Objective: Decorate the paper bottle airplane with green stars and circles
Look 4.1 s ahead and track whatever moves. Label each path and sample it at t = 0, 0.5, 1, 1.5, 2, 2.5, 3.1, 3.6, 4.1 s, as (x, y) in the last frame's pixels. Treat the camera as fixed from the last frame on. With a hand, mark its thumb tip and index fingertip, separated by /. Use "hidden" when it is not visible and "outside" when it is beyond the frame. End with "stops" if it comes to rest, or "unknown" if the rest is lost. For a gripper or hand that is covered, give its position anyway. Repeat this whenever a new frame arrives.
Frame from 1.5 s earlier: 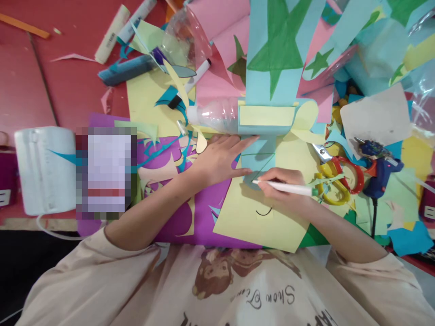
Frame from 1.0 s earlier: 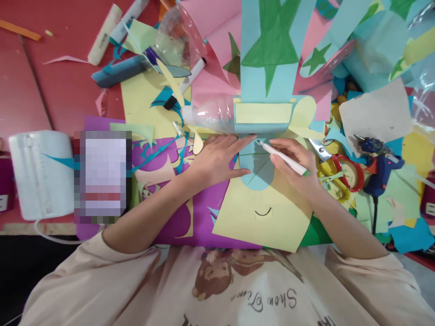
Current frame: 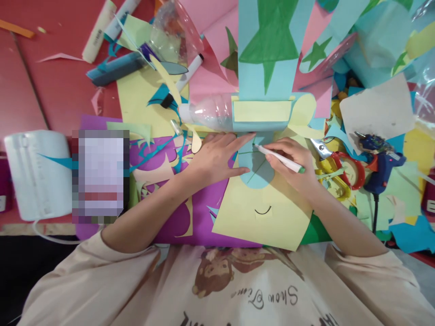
white marker with green tip: (280, 158) (279, 164) (278, 168) (276, 177) (275, 182) (288, 155) (283, 154) (283, 158) (290, 165)
right hand: (268, 157)/(263, 151) (264, 162)/(261, 162) (263, 167)/(263, 172) (259, 176)/(266, 184) (257, 183)/(268, 190) (276, 154)/(273, 146) (270, 155)/(265, 145) (269, 160)/(264, 154) (275, 164)/(271, 167)

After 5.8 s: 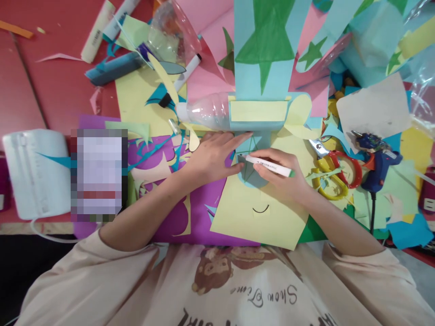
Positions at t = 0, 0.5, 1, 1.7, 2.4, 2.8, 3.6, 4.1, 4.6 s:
white marker with green tip: (268, 165) (262, 165) (268, 167) (281, 170) (290, 171) (291, 171) (282, 151) (280, 153) (279, 158)
right hand: (254, 167)/(247, 160) (248, 167)/(240, 159) (253, 169)/(246, 164) (265, 170)/(263, 175) (275, 171)/(284, 181) (278, 173)/(288, 180) (267, 149)/(264, 144) (265, 150)/(261, 146) (263, 156)/(258, 156)

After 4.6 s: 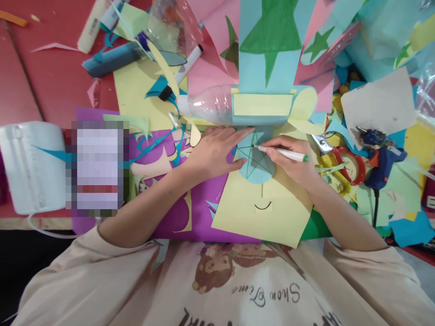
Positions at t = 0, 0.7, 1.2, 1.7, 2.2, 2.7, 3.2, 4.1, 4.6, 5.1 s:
white marker with green tip: (282, 153) (285, 146) (283, 151) (282, 154) (293, 145) (289, 143) (286, 147) (288, 143) (287, 149) (288, 144)
right hand: (266, 151)/(261, 152) (269, 143)/(265, 140) (267, 149)/(263, 152) (266, 150)/(261, 150) (274, 146)/(271, 143) (276, 142)/(270, 140) (273, 147)/(267, 146) (275, 142)/(269, 141) (273, 149)/(267, 150) (276, 143)/(269, 144)

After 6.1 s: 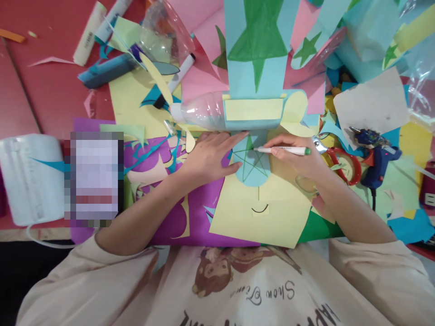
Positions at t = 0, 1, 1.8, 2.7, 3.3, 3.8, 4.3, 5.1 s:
white marker with green tip: (283, 150) (285, 150) (278, 160) (274, 165) (277, 158) (275, 162) (281, 162) (276, 172)
right hand: (270, 150)/(265, 152) (272, 149)/(267, 153) (257, 157)/(258, 158) (256, 165)/(260, 170) (259, 156)/(261, 158) (257, 164)/(260, 166) (262, 159)/(261, 160) (256, 170)/(259, 176)

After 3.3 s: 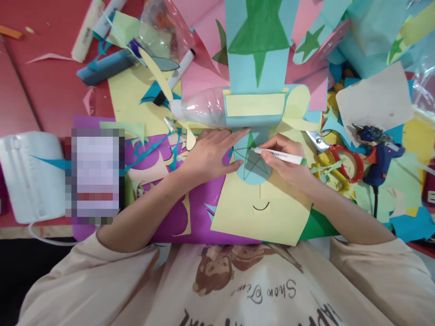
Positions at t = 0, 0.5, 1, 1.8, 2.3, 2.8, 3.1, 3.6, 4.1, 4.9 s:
white marker with green tip: (279, 156) (277, 159) (282, 159) (277, 169) (274, 174) (282, 163) (278, 167) (277, 168) (276, 174) (282, 169)
right hand: (260, 153)/(262, 156) (258, 161)/(261, 164) (263, 156)/(262, 157) (257, 167)/(260, 174) (256, 173)/(264, 180) (260, 161)/(261, 168) (258, 165)/(260, 164) (257, 167)/(263, 170) (258, 174)/(263, 178) (260, 174)/(265, 178)

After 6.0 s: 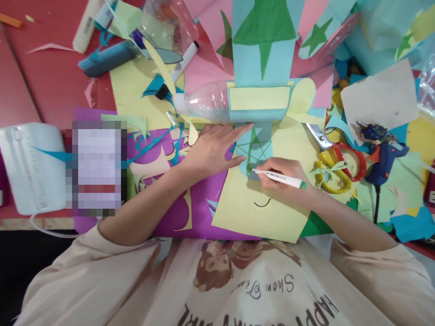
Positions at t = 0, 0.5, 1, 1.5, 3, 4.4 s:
white marker with green tip: (279, 177) (286, 164) (280, 166) (281, 175) (280, 177) (287, 169)
right hand: (260, 175)/(263, 180) (264, 163)/(265, 162) (260, 165)/(262, 168) (262, 176)/(266, 182) (258, 174)/(263, 182) (266, 167)/(271, 175)

